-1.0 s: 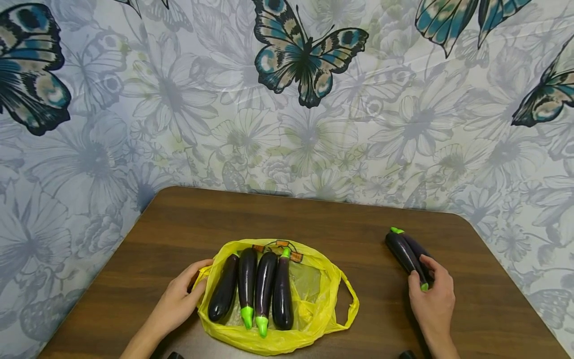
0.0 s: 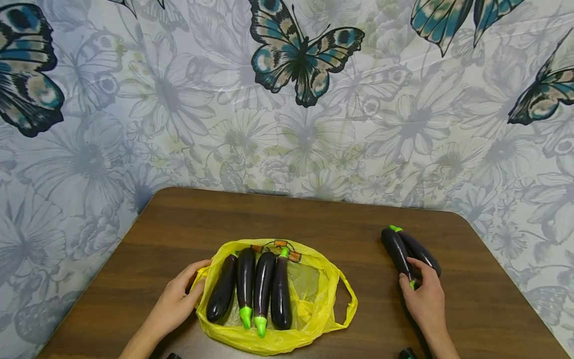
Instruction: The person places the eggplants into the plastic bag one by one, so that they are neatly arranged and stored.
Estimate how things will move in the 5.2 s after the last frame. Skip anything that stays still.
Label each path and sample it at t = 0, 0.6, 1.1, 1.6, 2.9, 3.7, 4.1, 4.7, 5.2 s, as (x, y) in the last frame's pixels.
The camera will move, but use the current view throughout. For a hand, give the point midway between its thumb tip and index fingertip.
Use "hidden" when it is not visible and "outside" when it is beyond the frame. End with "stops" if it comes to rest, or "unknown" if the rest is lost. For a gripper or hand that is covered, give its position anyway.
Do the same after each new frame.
dark purple eggplant: (397, 253) (392, 254) (386, 256) (383, 259) (381, 263) (377, 272) stops

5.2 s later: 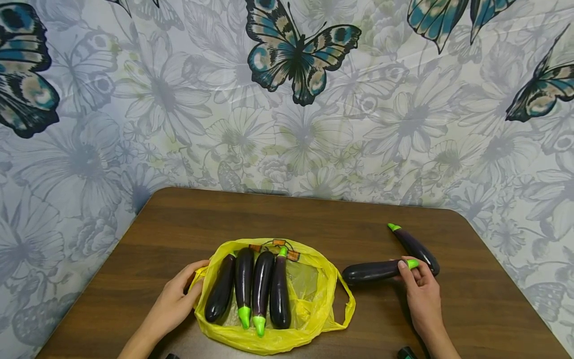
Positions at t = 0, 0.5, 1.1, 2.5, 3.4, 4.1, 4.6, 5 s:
dark purple eggplant: (377, 270) (374, 271) (358, 276) (325, 291) (314, 295) (306, 292) (301, 289) (298, 289)
right hand: (403, 262) (399, 262) (384, 265) (352, 275) (334, 275) (322, 262) (311, 262) (305, 269)

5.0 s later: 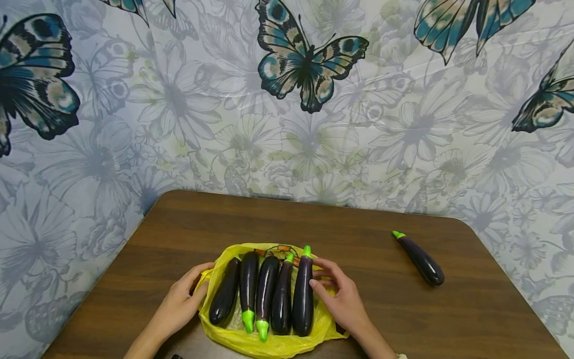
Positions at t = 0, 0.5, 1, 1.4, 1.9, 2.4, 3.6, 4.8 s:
right hand: (310, 273) (303, 286) (300, 295) (298, 299) (307, 293) (337, 273) (391, 253) (430, 253)

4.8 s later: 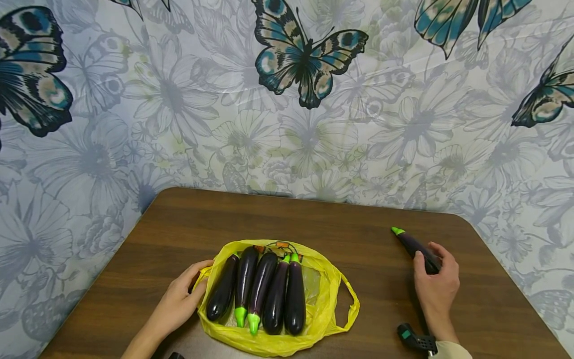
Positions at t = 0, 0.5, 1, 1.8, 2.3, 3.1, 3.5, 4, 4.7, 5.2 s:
dark purple eggplant: (419, 250) (419, 250) (415, 250) (413, 251) (411, 248) (404, 250) (398, 251) (394, 251) (382, 253) (376, 255)
right hand: (429, 251) (431, 254) (424, 259) (422, 258) (422, 254) (418, 251) (415, 251) (412, 250) (401, 246) (396, 244)

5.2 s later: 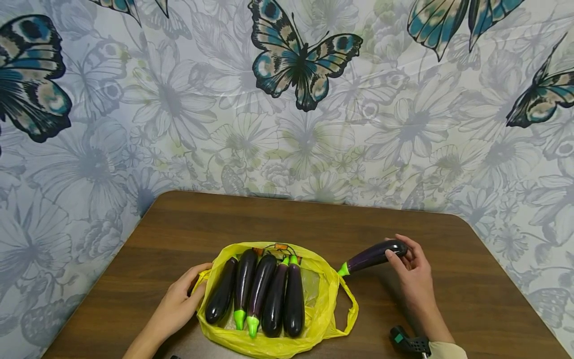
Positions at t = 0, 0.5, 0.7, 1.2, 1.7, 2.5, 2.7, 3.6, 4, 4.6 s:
dark purple eggplant: (374, 255) (375, 253) (368, 257) (355, 266) (343, 271) (326, 285) (324, 286) (313, 292) (312, 294) hidden
right hand: (394, 245) (396, 243) (388, 244) (372, 249) (358, 253) (337, 261) (333, 262) (318, 271) (317, 273) unknown

